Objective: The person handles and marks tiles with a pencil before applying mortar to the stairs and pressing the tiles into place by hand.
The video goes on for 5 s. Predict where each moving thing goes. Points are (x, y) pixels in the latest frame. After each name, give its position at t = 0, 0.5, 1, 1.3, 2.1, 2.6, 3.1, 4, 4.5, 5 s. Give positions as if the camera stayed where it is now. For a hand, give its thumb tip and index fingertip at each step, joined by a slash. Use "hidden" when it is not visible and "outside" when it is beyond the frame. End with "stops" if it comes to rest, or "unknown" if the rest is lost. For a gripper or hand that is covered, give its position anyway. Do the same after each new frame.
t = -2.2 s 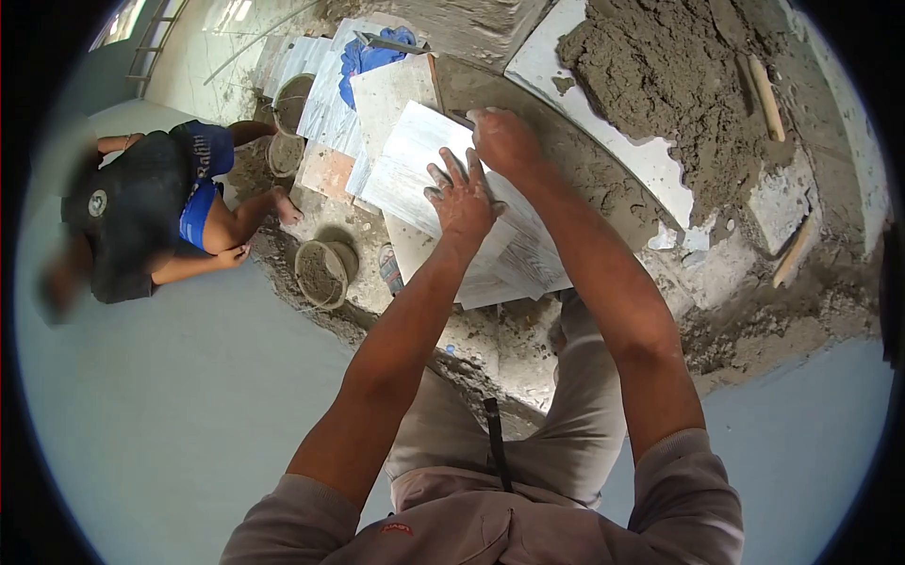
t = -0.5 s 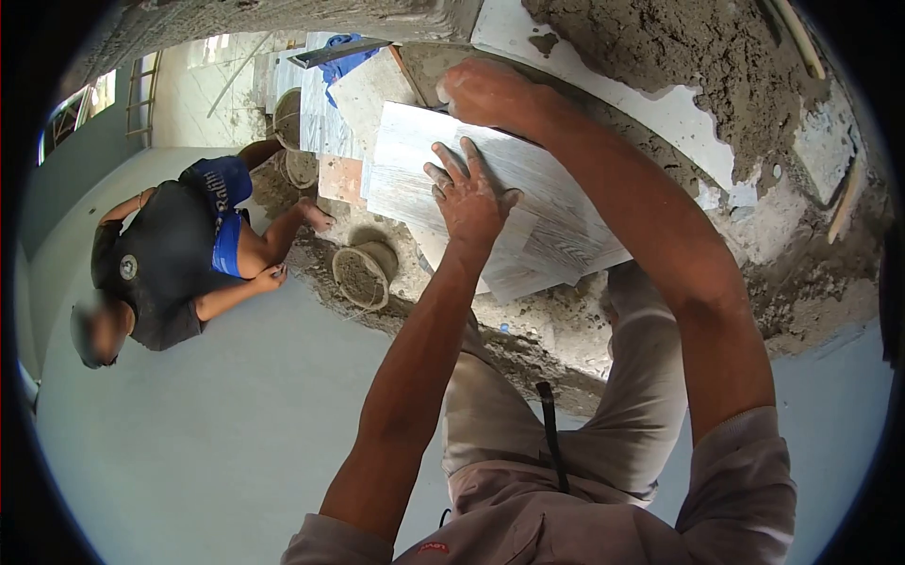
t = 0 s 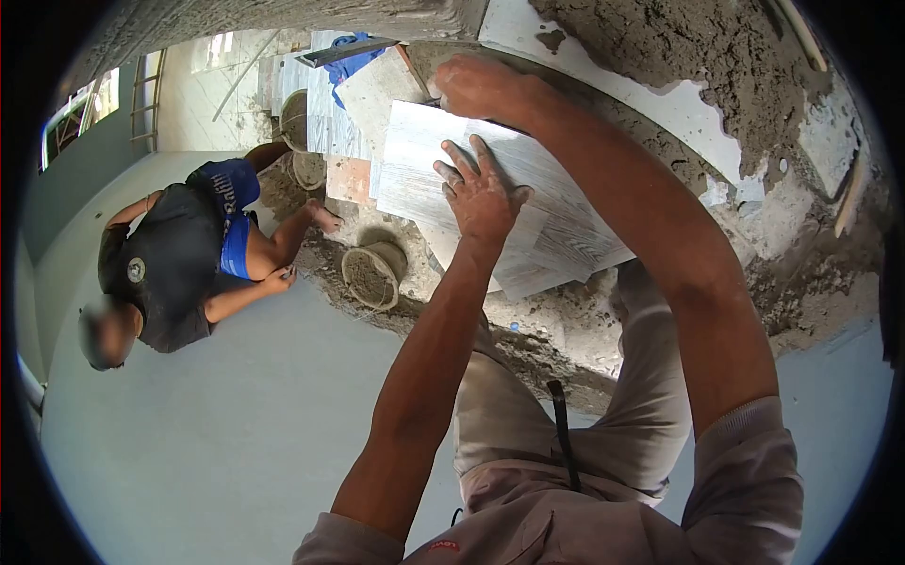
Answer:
rectangular grey wood-look tile: (503, 188) (511, 190) (518, 191) (534, 212) (500, 207) (469, 333) (400, 394) (375, 431) (329, 446) (329, 442)
diagonally cut wood-look tile: (534, 277) (534, 277) (534, 277) (534, 277) (534, 277) (534, 277) (534, 277) (517, 258) (348, 449) (213, 465)
dark pencil: (430, 103) (473, 118) (524, 139) (642, 221) (646, 230) (640, 287) (585, 279) (602, 311) (532, 421) (244, 363)
right hand: (453, 93)/(449, 92) (445, 94)/(445, 89) (556, 135)/(545, 132) (633, 235)/(636, 207) (627, 233)/(624, 226) (622, 293)/(624, 284) (561, 295)/(566, 290) (590, 293)/(583, 275) (498, 412)/(500, 386) (246, 364)/(254, 360)

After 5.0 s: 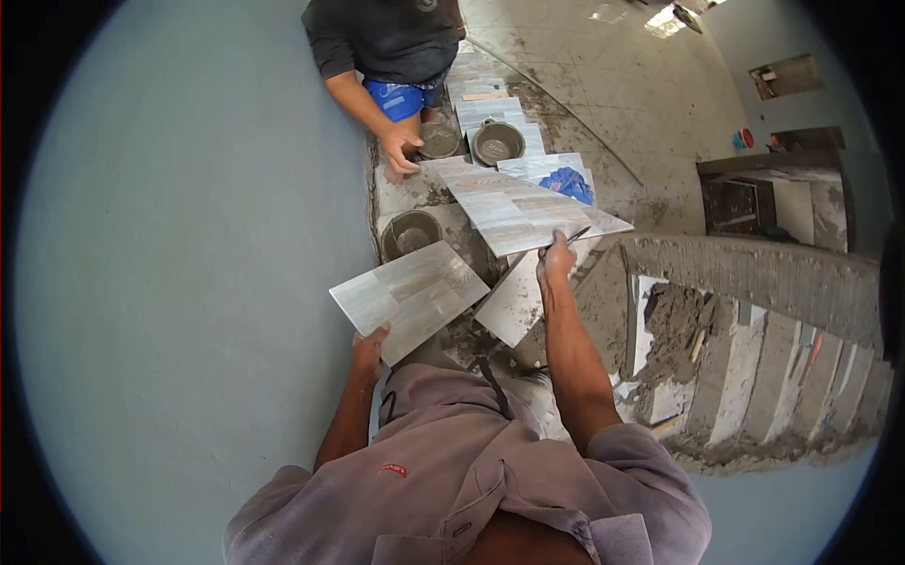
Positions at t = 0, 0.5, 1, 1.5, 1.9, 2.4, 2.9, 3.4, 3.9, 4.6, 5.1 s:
rectangular grey wood-look tile: (410, 297) (409, 293) (440, 284) (542, 298) (558, 289) (496, 187) (492, 160) (500, 170) (497, 164) (499, 167) (487, 177)
diagonally cut wood-look tile: (523, 209) (501, 156) (546, 143) stops
dark pencil: (573, 237) (542, 181) (574, 252) (579, 370) (599, 365) (600, 451) (581, 467) (579, 461) (559, 464) (560, 469) (574, 464)
left hand: (387, 327)/(381, 315) (387, 326)/(379, 314) (409, 317)/(403, 298) (511, 303)/(513, 287) (520, 294)/(524, 278) (462, 203)/(459, 189) (450, 174)/(455, 167) (443, 176)/(445, 171) (446, 168)/(451, 165) (453, 171)/(457, 164) (451, 201)/(451, 191)
right hand: (556, 231)/(553, 234) (524, 173)/(520, 177) (559, 247)/(549, 257) (587, 354)/(570, 356) (587, 349)/(569, 347) (587, 439)/(582, 436) (562, 453)/(554, 453) (561, 445)/(550, 447) (542, 449)/(535, 447) (543, 455)/(537, 451) (555, 452)/(550, 452)

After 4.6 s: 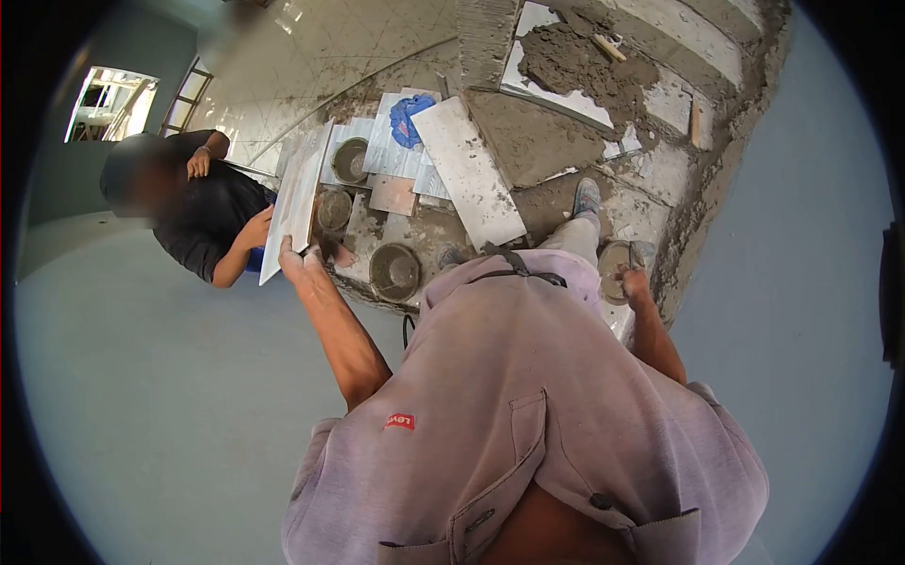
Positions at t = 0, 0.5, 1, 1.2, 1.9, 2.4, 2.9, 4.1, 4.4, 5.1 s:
rectangular grey wood-look tile: (297, 195) (301, 207) (423, 188) (426, 200) (375, 263) (408, 202) (554, 139) (634, 117) (584, 59) (509, 45)
dark pencil: (631, 258) (631, 241) (543, 114) (416, 107) (263, 199) (200, 180) (200, 180) (200, 180) (200, 180) hidden
left hand: (283, 234)/(285, 227) (304, 243)/(303, 238) (390, 230)/(388, 222) (400, 231)/(399, 220) (381, 299)/(377, 294) (383, 250)/(376, 237) (483, 158)/(486, 152) (489, 105)/(478, 81) (478, 63)/(470, 61) (414, 86)/(419, 68)
right hand: (620, 264)/(617, 268) (625, 250)/(625, 256) (549, 136)/(546, 136) (438, 119)/(433, 117) (262, 196)/(261, 197) (477, 170)/(486, 163) (576, 162)/(562, 151) (632, 178)/(637, 153) (595, 146)/(594, 108) (602, 83)/(574, 69)

